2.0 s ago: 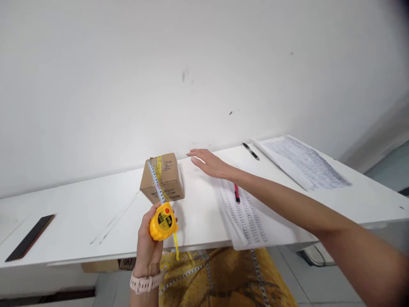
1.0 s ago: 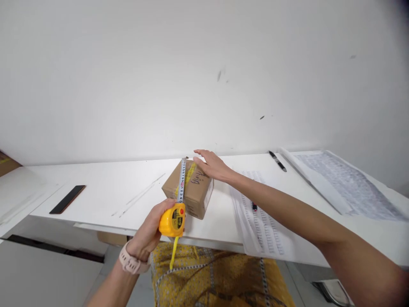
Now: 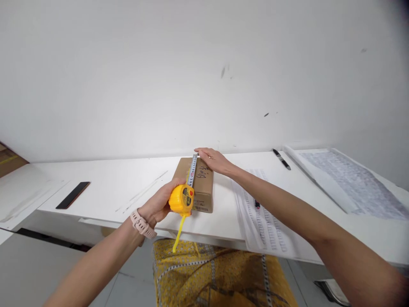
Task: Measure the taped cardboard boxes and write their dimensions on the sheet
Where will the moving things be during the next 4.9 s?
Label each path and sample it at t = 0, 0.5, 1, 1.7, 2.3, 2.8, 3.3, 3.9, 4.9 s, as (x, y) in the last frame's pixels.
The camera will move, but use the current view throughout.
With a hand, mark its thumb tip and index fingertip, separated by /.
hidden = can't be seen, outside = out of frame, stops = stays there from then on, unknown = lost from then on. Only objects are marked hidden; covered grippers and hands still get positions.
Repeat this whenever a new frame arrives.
yellow tape measure: (182, 200) (181, 214) (179, 207) (173, 211) (164, 205) (143, 205) (147, 180) (149, 181) (166, 188)
left hand: (187, 180)/(193, 187) (188, 192)/(191, 202) (184, 187)/(189, 196) (178, 192)/(182, 198) (160, 191)/(167, 191) (151, 200)/(160, 197) (154, 183)/(163, 184) (156, 183)/(165, 183) (161, 175)/(168, 173)
right hand: (199, 151)/(193, 152) (197, 158)/(193, 156) (198, 156)/(193, 155) (198, 157)/(194, 157) (201, 199)/(195, 180) (208, 189)/(217, 151) (208, 193)/(204, 173) (207, 193)/(204, 178) (202, 159)/(206, 158)

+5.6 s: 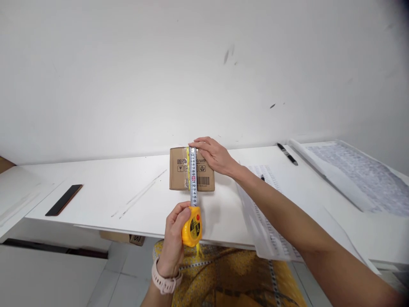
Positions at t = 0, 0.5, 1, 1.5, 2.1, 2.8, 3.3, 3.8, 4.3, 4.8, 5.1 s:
cardboard box with yellow tape: (192, 169) (192, 170) (187, 180) (184, 175) stops
yellow tape measure: (192, 227) (195, 225) (177, 253) (225, 205) (271, 160) (239, 161) (245, 162) stops
red and black pen: (263, 178) (263, 178) (263, 178) (263, 178) (263, 178) (305, 185) (324, 165) (318, 170) (317, 173) stops
left hand: (191, 208)/(194, 207) (194, 211)/(195, 206) (170, 244)/(174, 223) unknown
right hand: (202, 148)/(188, 146) (201, 150)/(188, 148) (197, 179)/(187, 174) (277, 192)/(255, 191) (268, 172)/(271, 171) (303, 185)/(300, 191) (293, 176)/(298, 180) (291, 180)/(301, 187) stops

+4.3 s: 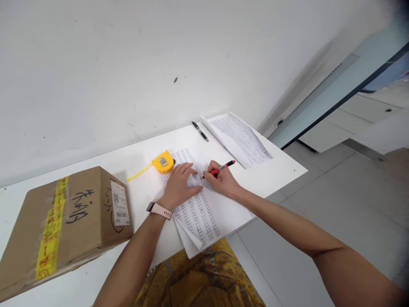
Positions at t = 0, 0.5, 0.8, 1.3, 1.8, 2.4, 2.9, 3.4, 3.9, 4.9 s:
yellow tape measure: (164, 162) (164, 162) (164, 162) (164, 162) (164, 162) (164, 162) (164, 159) (162, 156) (160, 296) outside
red and black pen: (219, 170) (219, 169) (219, 169) (220, 168) (220, 167) (222, 167) (213, 171) (211, 179) stops
right hand: (204, 173)/(212, 176) (205, 173)/(213, 176) (205, 172)/(213, 176) (206, 172)/(213, 175) (206, 171)/(214, 175) (207, 171)/(214, 175) (215, 169)/(205, 163) (220, 159)/(210, 155) outside/(164, 279) outside/(42, 203)

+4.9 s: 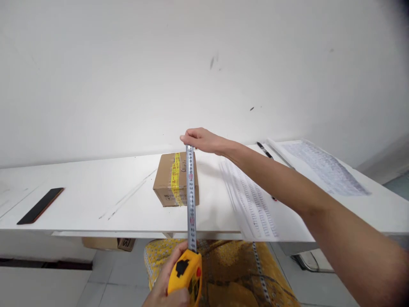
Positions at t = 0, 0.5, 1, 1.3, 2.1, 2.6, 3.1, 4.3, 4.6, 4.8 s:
cardboard box with yellow tape: (177, 178) (177, 178) (177, 178) (177, 178) (177, 178) (177, 178) (177, 178) (175, 157) stops
yellow tape measure: (186, 276) (170, 278) (153, 280) (117, 205) (143, 178) (142, 178) (151, 248) (174, 182) (175, 181) (179, 182)
right hand: (179, 139)/(191, 145) (173, 153)/(181, 157) (180, 141)/(189, 145) (190, 162)/(203, 166) (191, 180)/(195, 178) (191, 180)/(196, 182) (194, 178)/(193, 180) (173, 133)/(183, 144) (170, 138)/(179, 143) (170, 137)/(179, 141)

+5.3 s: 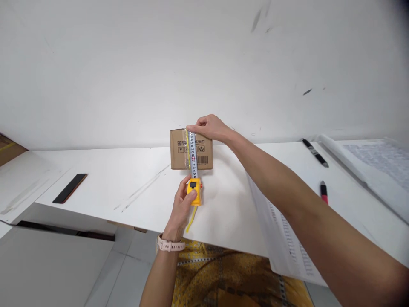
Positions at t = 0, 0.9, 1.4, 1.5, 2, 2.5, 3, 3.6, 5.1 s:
cardboard box with yellow tape: (192, 148) (191, 159) stops
yellow tape measure: (194, 191) (194, 285) (262, 280) (255, 245) (243, 174) (237, 171) stops
red and black pen: (324, 194) (324, 194) (324, 194) (324, 194) (345, 192) outside (371, 196) (365, 195) (372, 192)
left hand: (196, 189)/(192, 176) (192, 296)/(190, 246) (274, 299)/(242, 222) (268, 259)/(241, 198) (248, 176)/(243, 156) (314, 222)/(322, 209) (315, 241)/(318, 214) stops
right hand: (187, 128)/(198, 134) (231, 166)/(213, 170) (288, 243)/(273, 229) (319, 195)/(306, 193) (348, 179)/(324, 174) (363, 176)/(368, 191) (323, 186)/(323, 189) (320, 190)/(333, 201) (321, 190)/(336, 202)

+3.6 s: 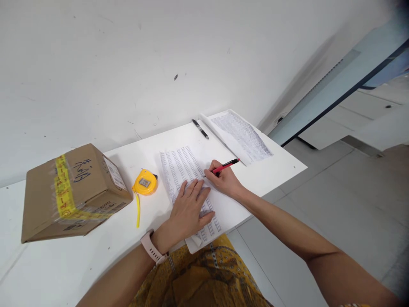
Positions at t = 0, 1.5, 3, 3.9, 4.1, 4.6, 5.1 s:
yellow tape measure: (146, 182) (146, 182) (146, 182) (149, 186) (162, 225) outside outside
red and black pen: (222, 167) (223, 166) (224, 165) (181, 188) stops
left hand: (213, 212)/(209, 190) (213, 212)/(209, 190) (213, 212)/(209, 190) (160, 189)/(136, 171) (178, 231)/(138, 196) outside outside
right hand: (205, 171)/(213, 176) (205, 171)/(214, 176) (207, 170)/(214, 175) (212, 168)/(203, 162) (186, 189)/(173, 186) (49, 203)/(80, 203) (47, 171)/(56, 173)

